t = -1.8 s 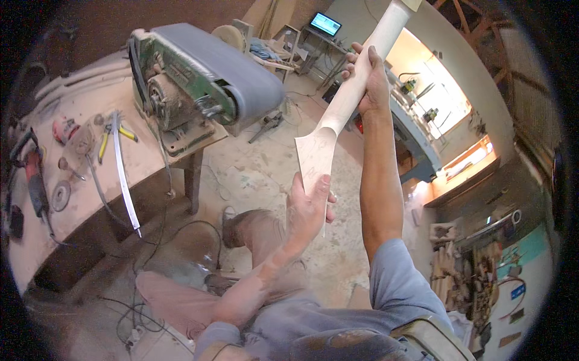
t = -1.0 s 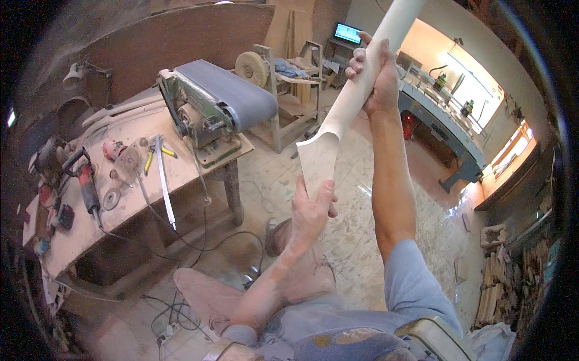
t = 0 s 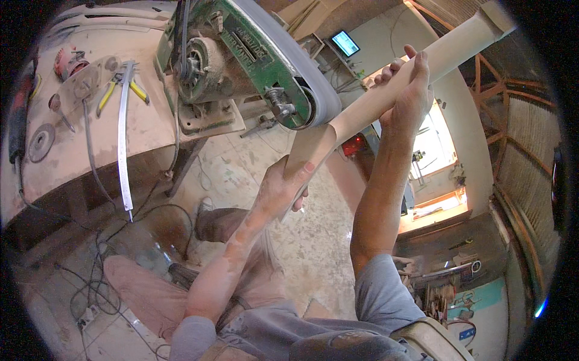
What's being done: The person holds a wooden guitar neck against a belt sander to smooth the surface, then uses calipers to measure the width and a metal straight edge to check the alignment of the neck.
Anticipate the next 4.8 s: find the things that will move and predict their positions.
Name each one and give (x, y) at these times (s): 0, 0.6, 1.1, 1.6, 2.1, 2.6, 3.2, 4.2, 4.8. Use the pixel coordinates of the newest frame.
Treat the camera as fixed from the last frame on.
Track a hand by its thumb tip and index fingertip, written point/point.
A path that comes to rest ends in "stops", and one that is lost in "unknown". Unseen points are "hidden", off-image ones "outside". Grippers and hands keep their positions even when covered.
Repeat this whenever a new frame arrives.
wooden guitar neck: (371, 104) (367, 100) (360, 100) (355, 99) (350, 101) (349, 95) (391, 151) (357, 180) (362, 192)
left hand: (311, 162)/(307, 172) (309, 162)/(306, 174) (307, 162)/(307, 179) (302, 156)/(306, 179) (307, 165)/(316, 181) (311, 162)/(324, 171) (348, 224)/(328, 203) (389, 195)/(381, 178) (359, 203)/(341, 197)
right hand: (423, 55)/(404, 52) (409, 44)/(393, 48) (398, 32)/(380, 44) (376, 24)/(369, 43) (365, 22)/(361, 43) (351, 25)/(356, 40) (424, 124)/(411, 104) (382, 203)/(370, 180) (453, 137)/(429, 108)

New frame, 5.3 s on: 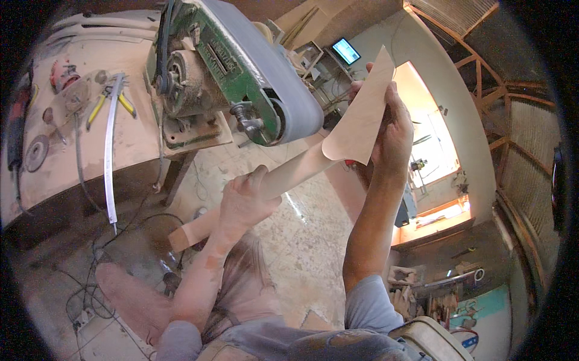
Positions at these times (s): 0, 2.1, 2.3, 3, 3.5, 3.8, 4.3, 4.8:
wooden guitar neck: (291, 174) (289, 171) (287, 174) (293, 166) (297, 161) (303, 164) (297, 167) (294, 173)
left hand: (273, 193)/(264, 177) (275, 195)/(271, 176) (273, 198)/(267, 179) (278, 194)/(278, 172) (284, 193)/(288, 172) (288, 196)/(302, 182) (289, 191)/(288, 167) (286, 196)/(278, 167)
right hand: (395, 84)/(369, 70) (375, 55)/(347, 64) (374, 59)/(348, 59) (374, 47)/(353, 66) (372, 43)/(372, 66) (370, 47)/(390, 76) (363, 42)/(354, 61) (362, 49)/(343, 52)

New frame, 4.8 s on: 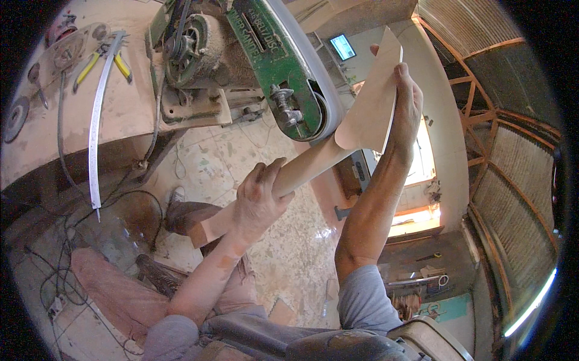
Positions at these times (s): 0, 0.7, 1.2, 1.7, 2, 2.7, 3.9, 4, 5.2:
left hand: (285, 189)/(282, 158) (296, 186)/(306, 177) (295, 194)/(311, 186) (284, 181)/(283, 157) (283, 183)/(281, 158) (290, 174)/(295, 148) (287, 177)/(285, 156) (288, 175)/(286, 156) (289, 181)/(288, 157)
right hand: (400, 65)/(375, 60) (401, 54)/(388, 84) (396, 66)/(393, 96) (398, 60)/(373, 48) (402, 66)/(374, 47) (414, 73)/(385, 66) (402, 59)/(378, 67) (404, 59)/(379, 69) (406, 54)/(374, 53)

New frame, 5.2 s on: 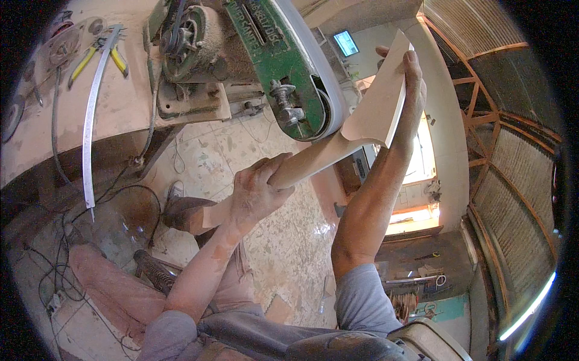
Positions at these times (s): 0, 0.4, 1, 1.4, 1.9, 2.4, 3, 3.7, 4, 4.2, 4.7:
wooden guitar neck: (304, 163) (314, 163) (340, 184) (332, 197) (375, 221) (404, 178) (388, 122) (374, 113) (367, 104) (369, 101) (392, 127)
left hand: (290, 180)/(289, 155) (308, 190)/(316, 187) (347, 200)/(327, 189) (388, 243)/(392, 234) (330, 248)/(307, 225) (331, 222)/(324, 219) (314, 177)/(315, 190) (294, 167)/(303, 185) (290, 162)/(302, 184) (293, 167)/(306, 189) (320, 200)/(310, 194)
right hand: (415, 53)/(381, 51) (400, 61)/(409, 100) (312, 223)/(316, 204) (314, 227)/(331, 216) (390, 214)/(395, 203) (457, 168)/(443, 127) (462, 93)/(426, 54) (446, 63)/(410, 40) (422, 40)/(396, 36) (428, 39)/(391, 27) (451, 105)/(424, 65)

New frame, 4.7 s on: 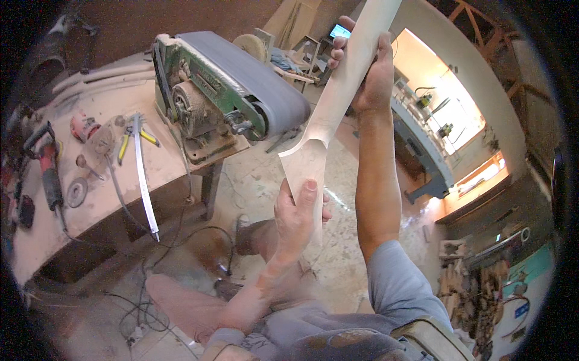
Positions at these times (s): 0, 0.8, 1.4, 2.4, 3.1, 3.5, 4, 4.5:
wooden guitar neck: (340, 90) (369, 160) (389, 163) (381, 178) (384, 183) (386, 183) (319, 205) (228, 204)
left hand: (310, 178)/(312, 178) (240, 178)/(275, 180) (230, 172)/(274, 156) (227, 150)/(248, 140) (216, 161)/(240, 149) (206, 160)/(244, 143) (200, 215)/(210, 205) (185, 181)/(195, 190)
right hand: (385, 35)/(340, 21) (436, 146)/(430, 122) (450, 165)/(461, 143) (387, 162)/(404, 136) (383, 160)/(387, 132) (385, 159)/(386, 135) (363, 203)/(349, 189) (301, 216)/(273, 213)

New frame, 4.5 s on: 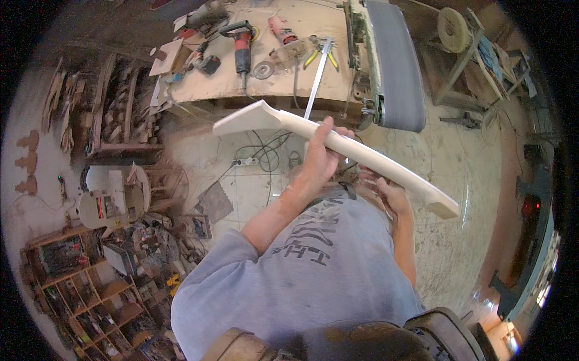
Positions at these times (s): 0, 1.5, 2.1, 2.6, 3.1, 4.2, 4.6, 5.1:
wooden guitar neck: (339, 143) (169, 117) (163, 109) (168, 109) (177, 108) (188, 148) (181, 156) (134, 173)
long metal calipers: (318, 79) (336, 72) (297, 37) (225, 58) (198, 58) (180, 104) (191, 85) (190, 90)
left hand: (324, 121)/(330, 125) (157, 116)/(178, 121) (163, 116)/(177, 125) (168, 119)/(181, 126) (182, 123)/(189, 126) (180, 139)/(194, 125) (182, 138)/(181, 131) (149, 146)/(137, 150)
right hand: (376, 180)/(370, 165) (337, 98)/(340, 101) (291, 52)/(299, 54) (185, 63)/(197, 56) (165, 79)/(174, 71) (182, 125)/(175, 113) (180, 97)/(181, 85) (178, 101)/(178, 88)

